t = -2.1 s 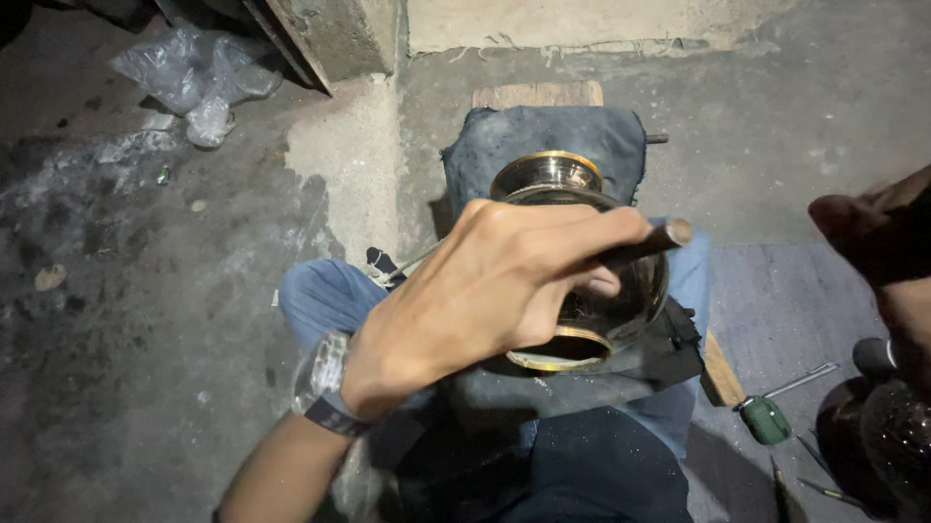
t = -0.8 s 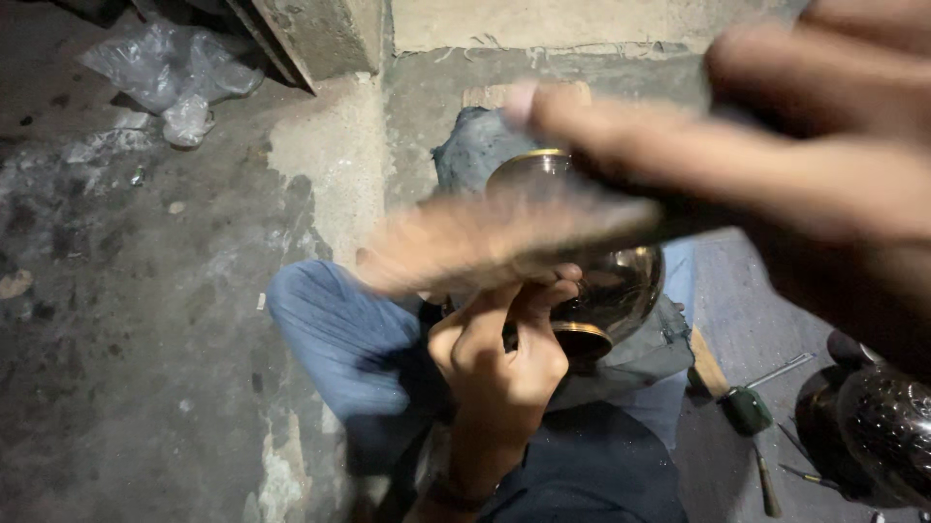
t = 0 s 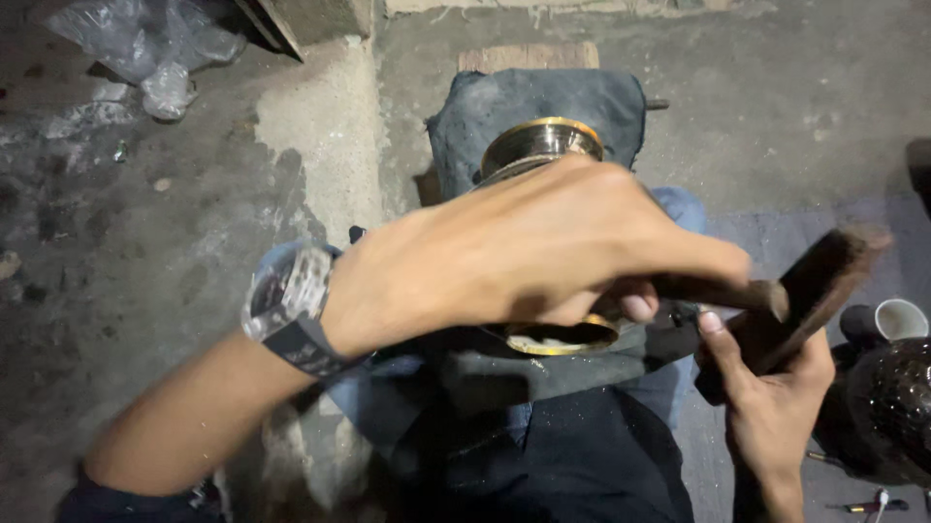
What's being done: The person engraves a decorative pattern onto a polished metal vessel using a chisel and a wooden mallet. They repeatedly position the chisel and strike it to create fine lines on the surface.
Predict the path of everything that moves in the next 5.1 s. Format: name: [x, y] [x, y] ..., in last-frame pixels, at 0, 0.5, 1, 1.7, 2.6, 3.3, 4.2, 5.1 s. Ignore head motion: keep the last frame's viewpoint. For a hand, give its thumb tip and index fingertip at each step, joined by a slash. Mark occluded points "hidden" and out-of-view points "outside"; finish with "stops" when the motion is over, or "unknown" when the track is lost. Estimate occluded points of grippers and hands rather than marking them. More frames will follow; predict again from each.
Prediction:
slim metal engraving chisel: [706, 292] [720, 338] [713, 326] [682, 267] [498, 289] [479, 315] [515, 266] hidden
flat wooden mallet stick: [797, 305] [870, 361] [873, 352] [850, 245] [546, 203] [573, 193] [688, 124] [605, 217]
left hand: [644, 282]/[750, 283] [664, 305]/[716, 323] [622, 285]/[756, 288] [608, 272]/[672, 248] [528, 286]/[488, 274] [524, 292]/[509, 284] [532, 256]/[528, 257] [542, 260]/[540, 242]
right hand: [711, 321]/[745, 305] [808, 320]/[839, 322] [823, 302]/[860, 279] [832, 297]/[833, 202] [618, 199]/[441, 172] [530, 251]/[353, 190] [707, 137]/[670, 15] [699, 180]/[570, 130]

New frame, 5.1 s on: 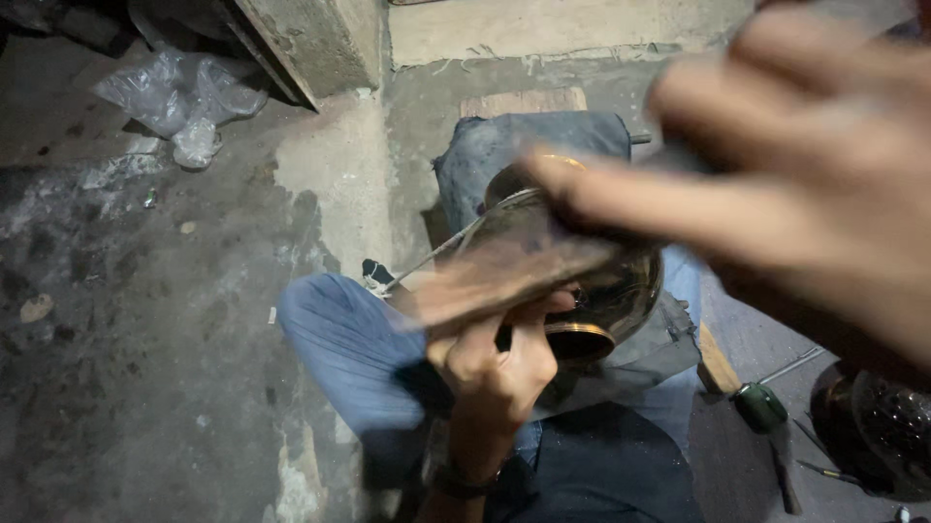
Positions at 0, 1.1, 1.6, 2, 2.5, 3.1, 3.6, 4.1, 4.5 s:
slim metal engraving chisel: hidden [508, 313] [476, 253] [518, 216] [526, 221] [531, 239] [528, 262] [506, 292] [490, 262]
flat wooden mallet stick: [596, 240] [709, 243] [759, 289] [821, 79] [585, 141] [599, 120] [589, 195] [504, 202] [539, 178]
left hand: [543, 281]/[540, 264] [522, 297]/[513, 280] [508, 259]/[489, 237] [531, 229]/[531, 216] [533, 236]/[539, 235] [541, 249]/[545, 243] [533, 263]/[535, 256] [538, 291]/[525, 288] [521, 262]/[505, 265]
right hand: [678, 204]/[560, 166] [769, 212]/[704, 159] [729, 285]/[745, 274] [790, 147]/[800, 78] [586, 142]/[468, 53] [693, 106]/[574, 71] [690, 124]/[554, 133] [620, 201]/[455, 191] [609, 132]/[501, 110]

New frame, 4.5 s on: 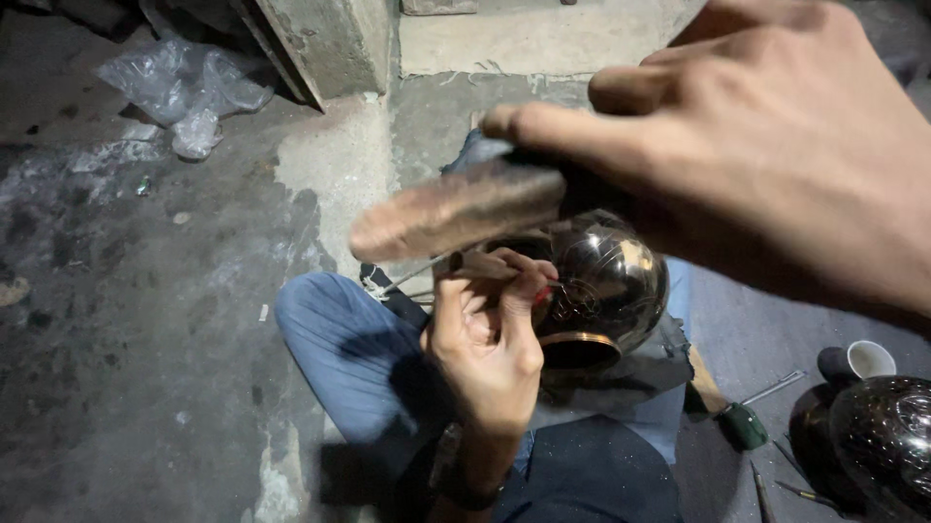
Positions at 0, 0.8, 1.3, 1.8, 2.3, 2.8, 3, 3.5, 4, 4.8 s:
slim metal engraving chisel: [499, 270] [499, 275] [509, 279] [507, 276] [528, 276] [496, 239] [510, 263] [529, 261] [530, 269] [527, 285]
flat wooden mallet stick: [553, 192] [561, 167] [529, 210] [575, 198] [613, 206] [770, 117] [790, 114] [839, 72] [592, 204] [586, 228]
left hand: [530, 272]/[514, 274] [527, 275]/[512, 273] [553, 279]/[533, 277] [553, 278]/[535, 277] [562, 278]/[549, 272] [529, 251]/[527, 224] [536, 263]/[537, 247] [543, 269]/[550, 259] [547, 276]/[547, 274] [547, 287]/[545, 286]
right hand: [623, 153]/[521, 124] [558, 203]/[392, 183] [592, 198]/[407, 196] [572, 167]/[401, 149] [683, 153]/[563, 141] [726, 144]/[662, 37] [759, 173]/[737, 38] [706, 156]/[623, 103] [652, 151]/[518, 116] [661, 179]/[543, 151]

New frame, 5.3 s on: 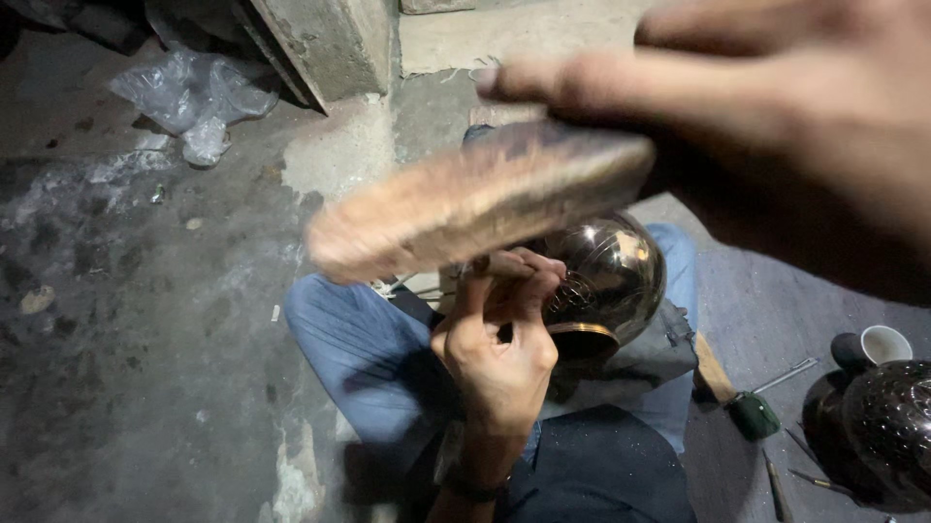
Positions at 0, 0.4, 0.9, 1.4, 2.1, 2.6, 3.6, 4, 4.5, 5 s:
slim metal engraving chisel: [511, 269] [520, 272] [532, 271] [378, 218] [403, 234] [377, 245] [632, 280] [638, 291] [676, 279] [643, 274]
flat wooden mallet stick: [582, 171] [524, 210] [568, 195] [771, 175] [732, 218] [788, 241] [823, 271] [807, 272] [891, 282] [880, 265]
left hand: [546, 270]/[532, 267] [543, 275]/[538, 268] [552, 269]/[549, 263] [405, 219]/[374, 210] [414, 229]/[396, 227] [418, 252]/[393, 235] [608, 297]/[689, 270] [602, 306]/[648, 286] [614, 282]/[677, 266] [596, 289]/[642, 254]
right hand: [622, 177]/[526, 113] [616, 165]/[489, 147] [635, 164]/[528, 119] [702, 219]/[720, 156] [667, 255]/[701, 190] [730, 237]/[759, 228] [845, 260]/[833, 225] [842, 323]/[801, 223] [834, 302]/[842, 216] [825, 273]/[822, 204]

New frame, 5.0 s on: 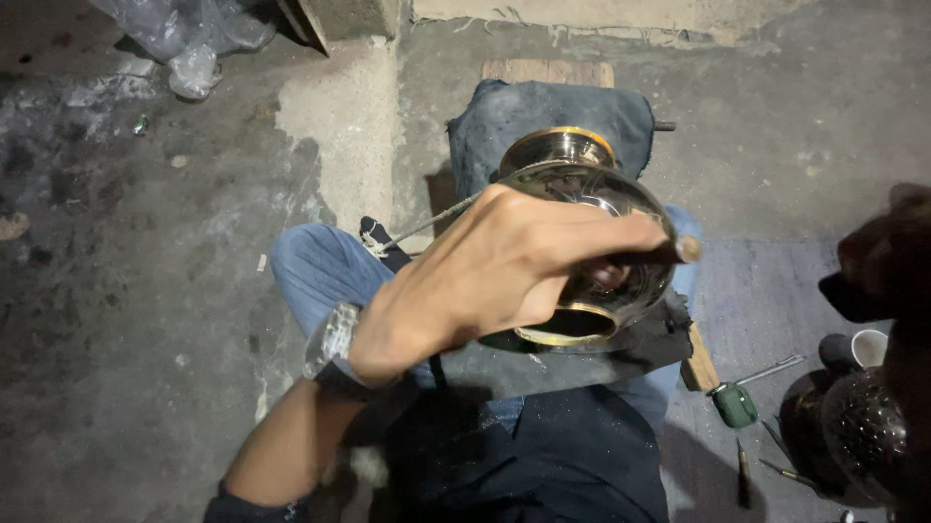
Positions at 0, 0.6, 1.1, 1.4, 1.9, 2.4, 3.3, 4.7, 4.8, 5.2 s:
slim metal engraving chisel: [650, 256] [525, 259] [519, 265] [516, 269] [547, 248] [608, 244] [684, 290] [536, 262] [544, 269] hidden
flat wooden mallet stick: [890, 269] [615, 132] [600, 219] [558, 200] [620, 188] [805, 226] [858, 323] [864, 155] [845, 147] [636, 232]
left hand: [598, 268]/[652, 234] [545, 271]/[543, 252] [544, 272]/[523, 251] [545, 266]/[535, 255] [571, 257]/[567, 237] [601, 268]/[627, 249] [586, 279]/[713, 257] [548, 259]/[558, 243] [542, 258]/[554, 251] [527, 280]/[523, 268]
right hand: [832, 272]/[842, 200] [707, 188]/[613, 116] [709, 162]/[535, 159] [691, 152]/[532, 117] [700, 163]/[581, 88] [800, 248]/[783, 150] [781, 316]/[814, 290] [768, 251]/[847, 204] [759, 242]/[830, 180] [683, 211]/[535, 170]

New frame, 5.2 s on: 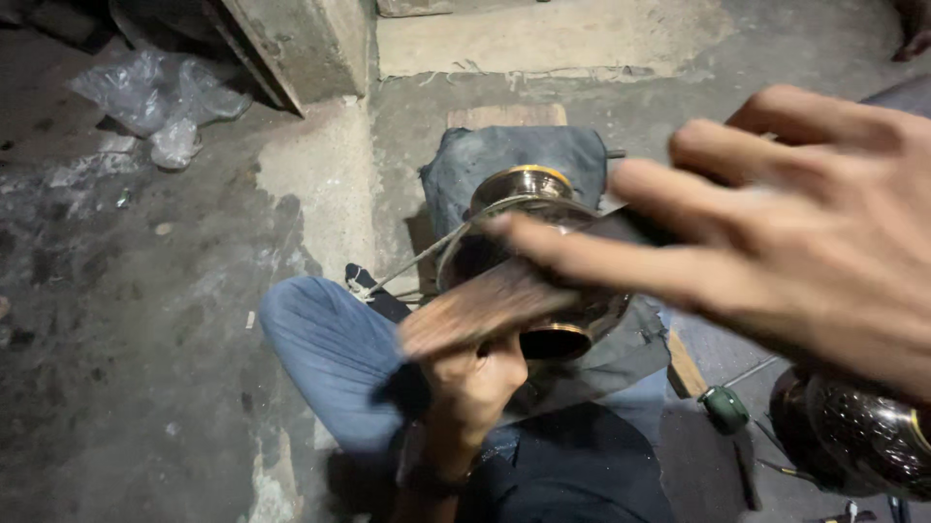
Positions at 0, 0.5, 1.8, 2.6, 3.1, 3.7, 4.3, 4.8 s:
slim metal engraving chisel: hidden hidden [632, 300] [674, 328] [677, 323] [631, 268] [685, 293] [646, 258]
flat wooden mallet stick: [596, 254] [556, 269] [787, 285] [830, 330] [798, 334] [812, 291] [831, 313] [820, 245]
left hand: [511, 308]/[505, 297] [517, 322]/[488, 302] [612, 329]/[634, 293] [598, 310]/[699, 303] [586, 295]/[698, 293] [594, 276]/[673, 253] [619, 283]/[704, 272] [592, 265]/[654, 248]
right hand: [636, 231]/[500, 209] [630, 231]/[468, 260] [762, 293]/[779, 219] [762, 335]/[814, 293] [794, 313]/[806, 303] [728, 317]/[772, 261] [772, 317]/[815, 269] [761, 255]/[780, 190]

